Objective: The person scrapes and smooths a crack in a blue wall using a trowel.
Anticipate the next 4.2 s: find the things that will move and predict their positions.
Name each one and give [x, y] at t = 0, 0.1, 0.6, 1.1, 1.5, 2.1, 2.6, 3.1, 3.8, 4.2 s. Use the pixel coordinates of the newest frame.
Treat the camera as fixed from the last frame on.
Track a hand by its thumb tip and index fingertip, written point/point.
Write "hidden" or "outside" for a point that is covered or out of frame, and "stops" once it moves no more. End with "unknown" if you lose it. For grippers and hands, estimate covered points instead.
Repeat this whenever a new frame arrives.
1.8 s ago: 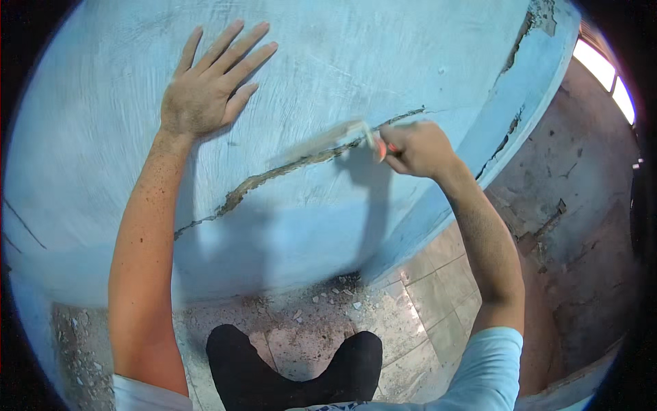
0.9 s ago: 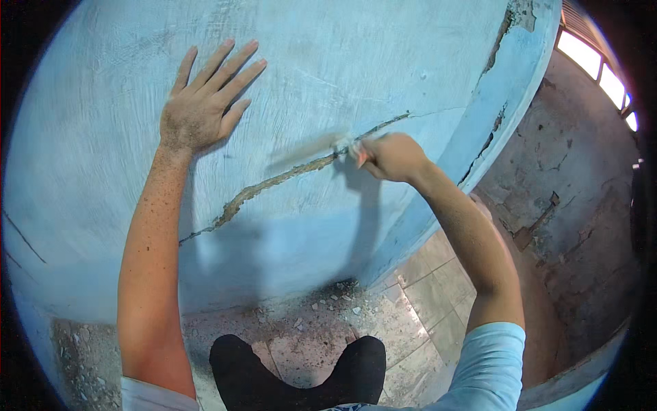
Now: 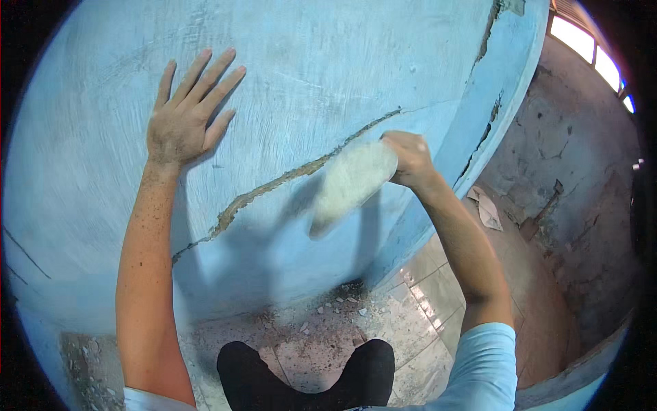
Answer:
pointed trowel with orange and black handle: [364, 170] [338, 153] [333, 151] [326, 142] [342, 172] [351, 172] [341, 151] [339, 158] [339, 178] [327, 176]
right hand: [368, 154]/[381, 148] [372, 153]/[382, 149] [365, 149]/[371, 143] [363, 144]/[365, 139] [377, 163]/[381, 156] [368, 157]/[383, 156] [369, 155]/[377, 147] [370, 165]/[376, 158] [335, 205]/[324, 208] [333, 197]/[329, 198]

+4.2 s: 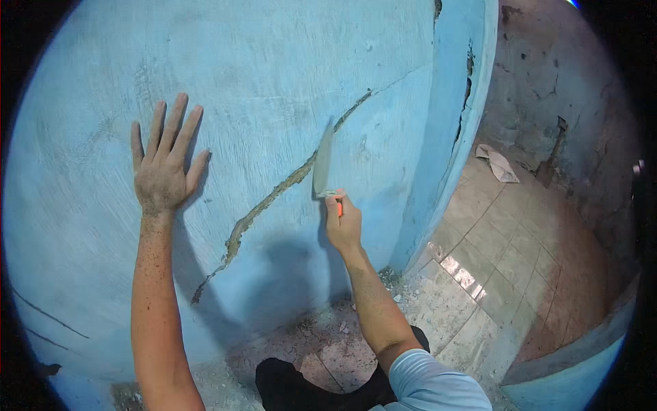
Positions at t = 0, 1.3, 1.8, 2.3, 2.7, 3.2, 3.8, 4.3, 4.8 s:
pointed trowel with orange and black handle: [321, 179] [351, 184] [343, 194] [316, 169] [308, 160] [328, 157] [320, 157] [348, 187] [330, 150]
right hand: [333, 198]/[329, 200] [336, 200]/[330, 205] [330, 207]/[324, 211] [330, 188]/[324, 190] [322, 188]/[311, 193] [333, 189]/[322, 201] [325, 185]/[312, 201] [326, 200]/[314, 211] [340, 174]/[323, 191]

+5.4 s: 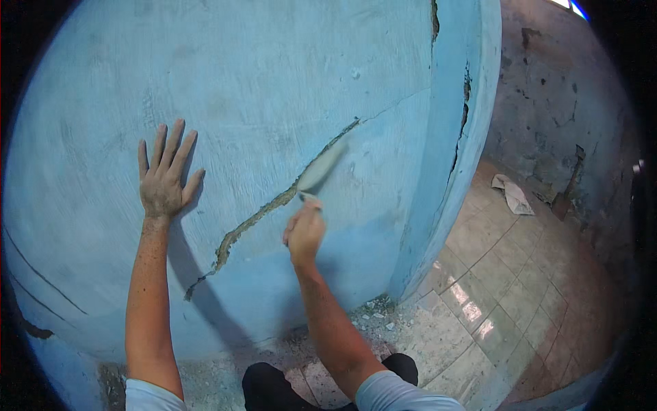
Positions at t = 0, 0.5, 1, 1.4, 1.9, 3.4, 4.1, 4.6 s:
pointed trowel with orange and black handle: [313, 176] [297, 183] [287, 181] [263, 182] [297, 166] [300, 170] [327, 215] [332, 179]
right hand: [316, 201]/[298, 218] [301, 207]/[297, 213] [286, 207]/[289, 209] [274, 205]/[279, 207] [297, 189]/[295, 199] [304, 203]/[297, 211] [319, 214]/[334, 216] [354, 186]/[367, 186]

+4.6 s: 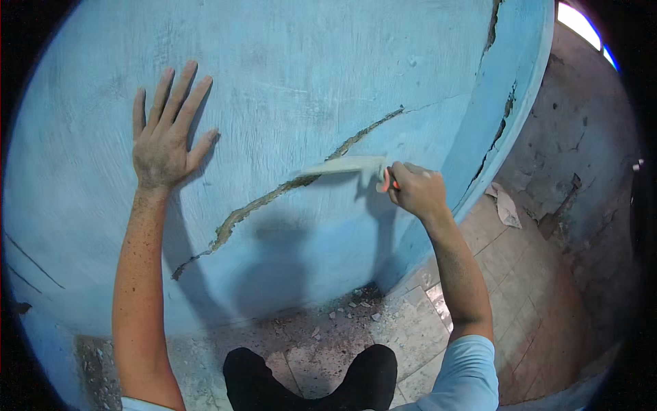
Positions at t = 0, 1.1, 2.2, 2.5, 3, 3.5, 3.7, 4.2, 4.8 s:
pointed trowel with orange and black handle: [361, 164] [357, 153] [370, 167] [367, 147] [387, 139] [410, 144] [408, 132] [368, 139] [393, 140]
right hand: [384, 176]/[399, 179] [386, 142]/[392, 134] [364, 193]/[346, 200] [361, 177]/[343, 187] [374, 167]/[351, 176] [399, 170]/[372, 174] [386, 160]/[360, 176] [364, 160]/[345, 177] [375, 160]/[352, 171]

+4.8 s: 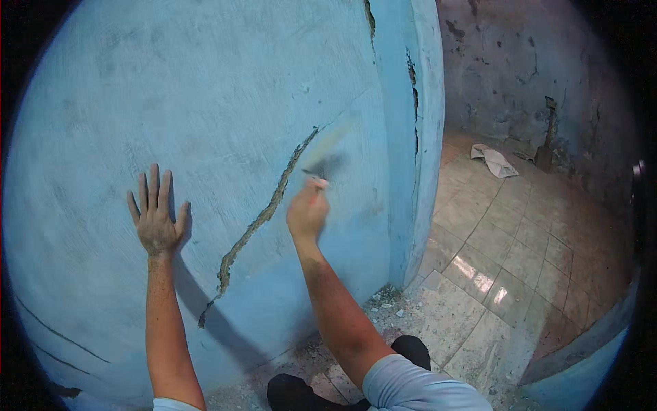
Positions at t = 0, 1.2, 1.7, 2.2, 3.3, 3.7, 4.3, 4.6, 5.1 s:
pointed trowel with orange and black handle: [316, 158] [295, 175] [310, 174] [304, 168] [316, 144] [302, 141] [315, 130] [325, 132] [345, 177]
right hand: [307, 180]/[296, 197] [297, 197]/[288, 206] [292, 200]/[286, 213] [299, 195]/[290, 203] [328, 167]/[309, 183] [316, 162]/[301, 185] [323, 148]/[306, 172] [330, 150]/[311, 174] [339, 206]/[334, 202]

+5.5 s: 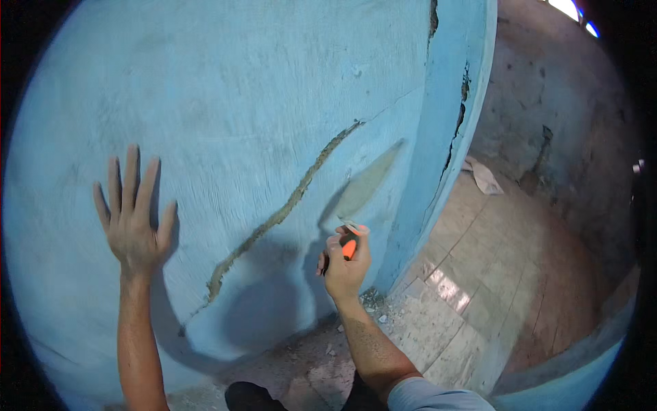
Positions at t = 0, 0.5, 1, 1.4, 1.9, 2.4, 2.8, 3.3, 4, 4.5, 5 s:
pointed trowel with orange and black handle: [354, 201] [293, 192] [276, 206] [308, 267] [344, 231] [357, 258] [328, 205] [341, 203] [338, 213] stops
left hand: [165, 203]/[155, 164] [48, 221]/[61, 171] unknown
right hand: [328, 238]/[334, 232] [292, 222]/[293, 220] [289, 209]/[292, 213] [302, 232]/[303, 235] [333, 252]/[331, 262] [331, 248]/[324, 255] [320, 227]/[325, 231] [318, 218]/[320, 217] [318, 243]/[320, 248] [325, 231]/[325, 227] [314, 224]/[319, 223]

